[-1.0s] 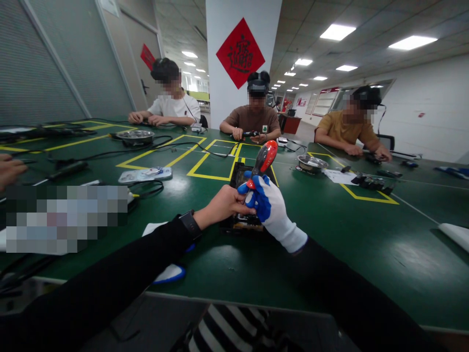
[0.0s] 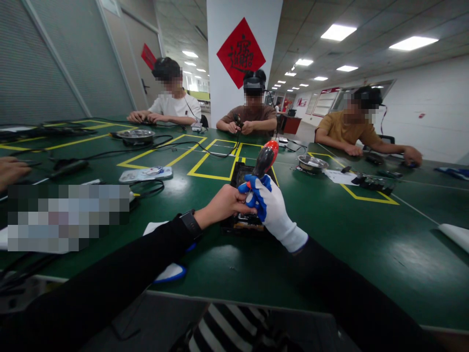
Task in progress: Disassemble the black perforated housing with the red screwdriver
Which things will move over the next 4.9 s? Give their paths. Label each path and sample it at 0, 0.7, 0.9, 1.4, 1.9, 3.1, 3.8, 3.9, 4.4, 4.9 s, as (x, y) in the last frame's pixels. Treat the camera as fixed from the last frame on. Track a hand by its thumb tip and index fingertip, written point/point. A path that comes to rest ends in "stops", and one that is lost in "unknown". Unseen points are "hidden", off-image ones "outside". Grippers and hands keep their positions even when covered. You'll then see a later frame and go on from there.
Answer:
left hand: (255, 213)/(246, 213) (255, 212)/(243, 213) (255, 212)/(244, 213) (255, 211)/(243, 213) (255, 212)/(245, 212) (240, 216)/(236, 212) (233, 221)/(237, 220) (233, 221)/(236, 219) (247, 214)/(240, 210) (256, 213)/(242, 214)

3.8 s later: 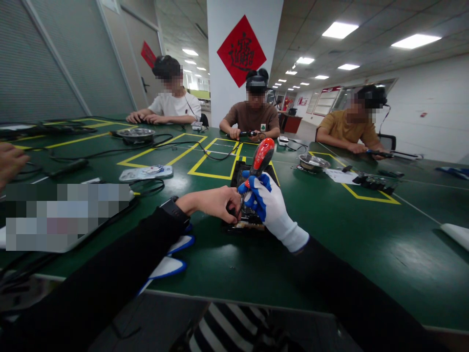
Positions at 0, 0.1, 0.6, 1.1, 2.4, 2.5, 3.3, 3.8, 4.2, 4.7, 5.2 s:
red and black screwdriver: (256, 168) (258, 168) (261, 167) (261, 166) (263, 168) (262, 167) (266, 169) (268, 169) (263, 167) (261, 166) (278, 161)
left hand: (234, 220)/(237, 219) (234, 220)/(237, 219) (248, 213)/(241, 209) (257, 213)/(243, 214) (255, 211)/(241, 213) (256, 211)/(241, 214) (257, 212)/(240, 214) (258, 212)/(238, 213) (257, 211)/(241, 214) (257, 212)/(242, 215) (254, 201)/(244, 199)
right hand: (254, 178)/(249, 175) (255, 177)/(250, 174) (259, 176)/(254, 174) (259, 175)/(250, 175) (258, 175)/(253, 177) (260, 175)/(251, 175) (253, 178)/(255, 180) (256, 177)/(257, 182) (260, 175)/(253, 177) (260, 176)/(252, 175) (281, 162)/(268, 160)

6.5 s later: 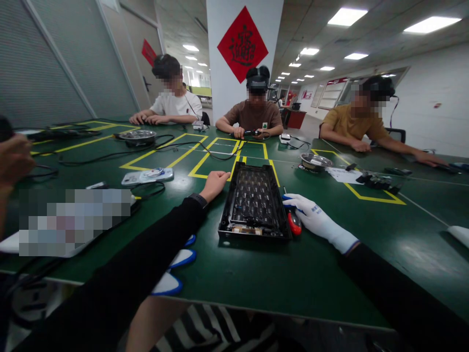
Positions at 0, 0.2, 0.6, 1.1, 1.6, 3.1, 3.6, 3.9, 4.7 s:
left hand: (231, 173)/(221, 182) (228, 172)/(218, 180) (229, 172)/(218, 178) (233, 174)/(221, 183) (233, 172)/(223, 182) (222, 161)/(217, 172) (233, 169)/(228, 182) (247, 177)/(237, 188) (258, 195)/(258, 198)
right hand: (297, 210)/(284, 205) (300, 207)/(287, 195) (301, 208)/(289, 193) (260, 197)/(258, 192) (248, 190)/(248, 185) (258, 208)/(258, 207) (262, 197)/(261, 197) (258, 202)/(256, 191) (260, 201)/(261, 194)

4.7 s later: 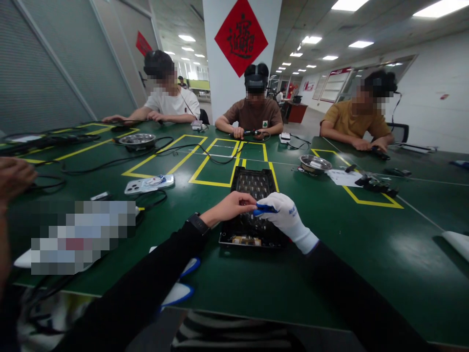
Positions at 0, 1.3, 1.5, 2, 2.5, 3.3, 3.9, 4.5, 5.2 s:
right hand: (259, 214)/(259, 206) (268, 200)/(267, 199) (272, 197)/(266, 196) (263, 210)/(260, 206) (264, 206)/(259, 202) (260, 211)/(257, 208) (261, 208)/(260, 205) (264, 214)/(260, 215) (259, 230)/(255, 228)

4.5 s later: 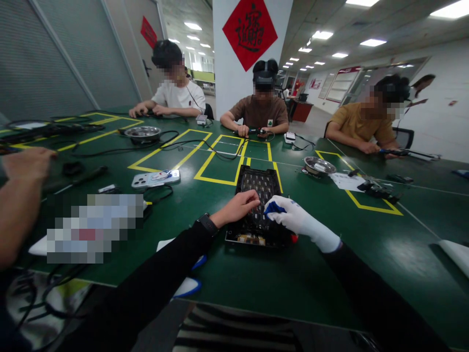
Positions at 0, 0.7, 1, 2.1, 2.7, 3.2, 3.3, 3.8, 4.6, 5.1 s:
left hand: (261, 203)/(258, 206) (260, 205)/(258, 208) (260, 205)/(258, 208) (262, 201)/(258, 217) (264, 209)/(255, 228) (265, 213)/(258, 230) (265, 212)/(258, 230) (266, 211)/(261, 229) (266, 225)/(265, 230) (266, 207)/(262, 209)
right hand: (270, 215)/(266, 216) (264, 230)/(260, 228) (262, 230)/(259, 226) (261, 229)/(261, 222) (262, 231)/(261, 222) (263, 231)/(262, 222) (263, 230)/(262, 221) (280, 199)/(273, 198) (297, 218)/(288, 214) (267, 233)/(257, 227)

